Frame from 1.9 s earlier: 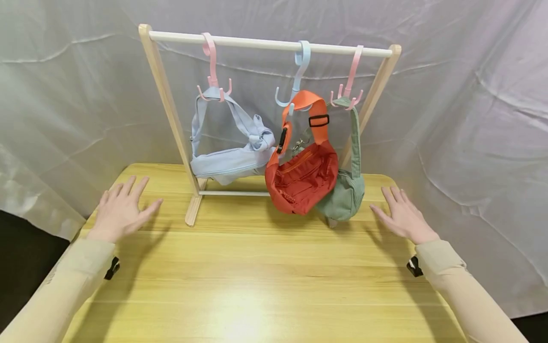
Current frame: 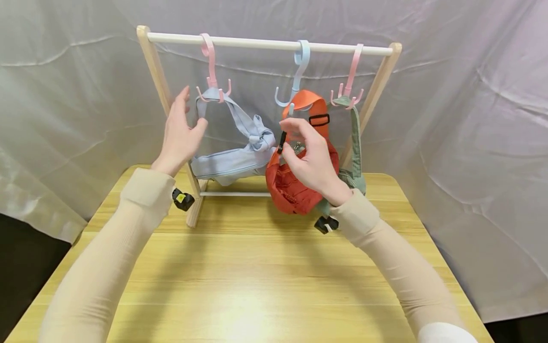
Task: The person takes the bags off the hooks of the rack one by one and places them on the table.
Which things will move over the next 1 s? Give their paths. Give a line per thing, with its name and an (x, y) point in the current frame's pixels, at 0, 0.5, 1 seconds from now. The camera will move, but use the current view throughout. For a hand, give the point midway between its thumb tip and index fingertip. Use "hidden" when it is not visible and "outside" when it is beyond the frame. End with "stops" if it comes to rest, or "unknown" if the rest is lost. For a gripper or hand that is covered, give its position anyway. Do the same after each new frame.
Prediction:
left hand: (197, 102) (201, 109) (211, 119)
right hand: (284, 134) (257, 137) (259, 135)

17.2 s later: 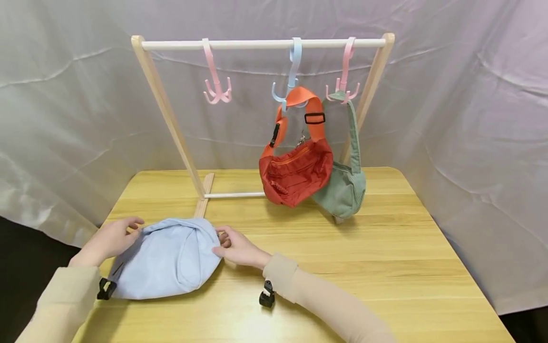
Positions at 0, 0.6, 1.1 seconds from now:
left hand: (144, 227) (190, 183) (243, 145)
right hand: (215, 240) (243, 209) (282, 165)

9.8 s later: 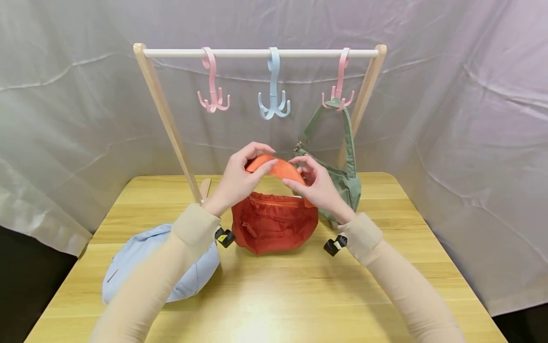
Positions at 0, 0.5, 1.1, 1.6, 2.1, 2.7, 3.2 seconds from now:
red bag with orange strap: (274, 221) (274, 228) (269, 230) (269, 231) stops
left hand: (277, 158) (281, 177) (271, 197) (263, 205) (254, 204) (259, 228) (262, 229)
right hand: (289, 173) (291, 193) (297, 208) (301, 209) (305, 209) (302, 208) (296, 213)

